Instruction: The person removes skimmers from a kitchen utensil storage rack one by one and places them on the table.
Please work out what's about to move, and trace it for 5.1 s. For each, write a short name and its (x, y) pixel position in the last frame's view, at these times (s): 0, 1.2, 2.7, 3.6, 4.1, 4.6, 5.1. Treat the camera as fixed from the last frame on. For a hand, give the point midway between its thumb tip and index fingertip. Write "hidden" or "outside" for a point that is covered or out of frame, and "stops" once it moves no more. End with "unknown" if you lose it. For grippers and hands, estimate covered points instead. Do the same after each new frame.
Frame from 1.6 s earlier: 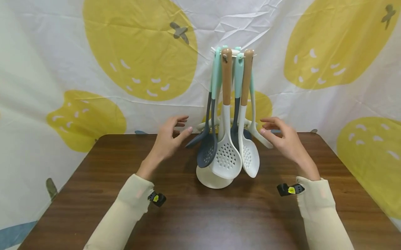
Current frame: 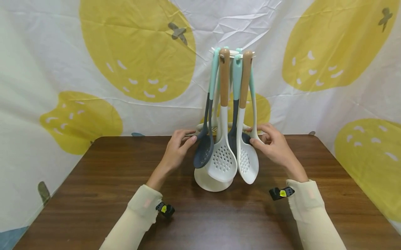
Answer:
cream skimmer with mint handle: (255, 115) (266, 113) (323, 156) (325, 168) stops
right hand: (244, 135) (253, 129) (313, 164) (315, 168) (314, 167) (313, 157) (309, 144)

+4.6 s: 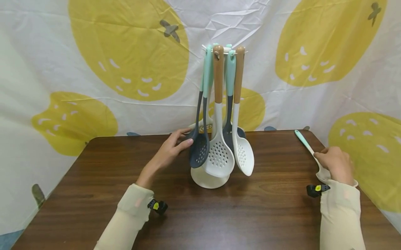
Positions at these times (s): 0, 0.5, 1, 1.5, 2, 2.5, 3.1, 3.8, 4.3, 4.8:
dark gray skimmer with mint handle: (198, 112) (196, 113) (193, 112) (192, 111) (183, 108) (152, 120) (114, 151) (93, 168) (97, 167) (99, 167)
left hand: (189, 135) (188, 137) (185, 136) (185, 135) (179, 132) (155, 143) (116, 167) (97, 178) (102, 173) (104, 173)
right hand: (307, 151) (303, 139) (288, 127) (251, 127) (234, 131) (231, 132) stops

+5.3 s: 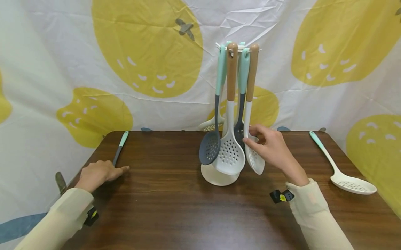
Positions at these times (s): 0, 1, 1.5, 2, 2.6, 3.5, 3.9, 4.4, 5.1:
dark gray skimmer with mint handle: (116, 158) (123, 153) stops
white skimmer with wooden handle: (247, 118) (249, 119) (255, 118) (275, 114) (302, 141) (309, 156) (306, 161) stops
left hand: (121, 163) (134, 150) (154, 147) (181, 139) (203, 136) (208, 137) (210, 139) stops
right hand: (240, 135) (243, 136) (246, 136) (263, 131) (290, 154) (303, 163) (301, 169) (303, 171) (302, 167)

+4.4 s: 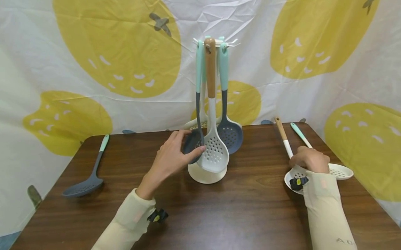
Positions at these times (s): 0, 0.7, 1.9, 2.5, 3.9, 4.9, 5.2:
dark gray skimmer with mint handle: (198, 113) (198, 113) (198, 113) (194, 112) (182, 109) (128, 139) (126, 147)
left hand: (195, 139) (195, 139) (195, 140) (190, 137) (184, 135) (136, 157) (130, 162)
right hand: (286, 162) (285, 158) (277, 147) (260, 120) (222, 122) stops

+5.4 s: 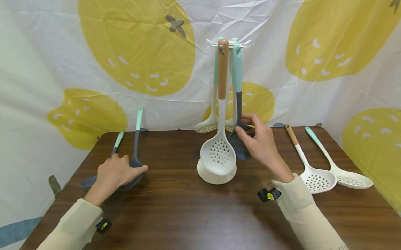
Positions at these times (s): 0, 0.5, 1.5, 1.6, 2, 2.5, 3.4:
dark gray skimmer with mint handle: (136, 147) (136, 153) (136, 156) stops
dark gray skimmer with mint handle: (239, 111) (243, 111) (243, 112) (244, 112) (244, 112) (247, 110) (276, 130)
left hand: (139, 161) (139, 169) (141, 171) (141, 171) (142, 170) (142, 170) (171, 157)
right hand: (233, 122) (235, 124) (235, 126) (236, 126) (236, 126) (239, 124) (265, 139)

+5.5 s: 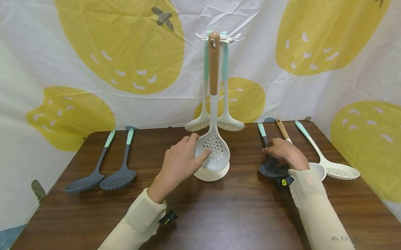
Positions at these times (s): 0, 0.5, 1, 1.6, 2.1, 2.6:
left hand: (201, 143) (206, 139) (213, 144) (211, 143) (206, 144) (205, 144)
right hand: (258, 144) (256, 146) (261, 139) (263, 132) (258, 126) (255, 125)

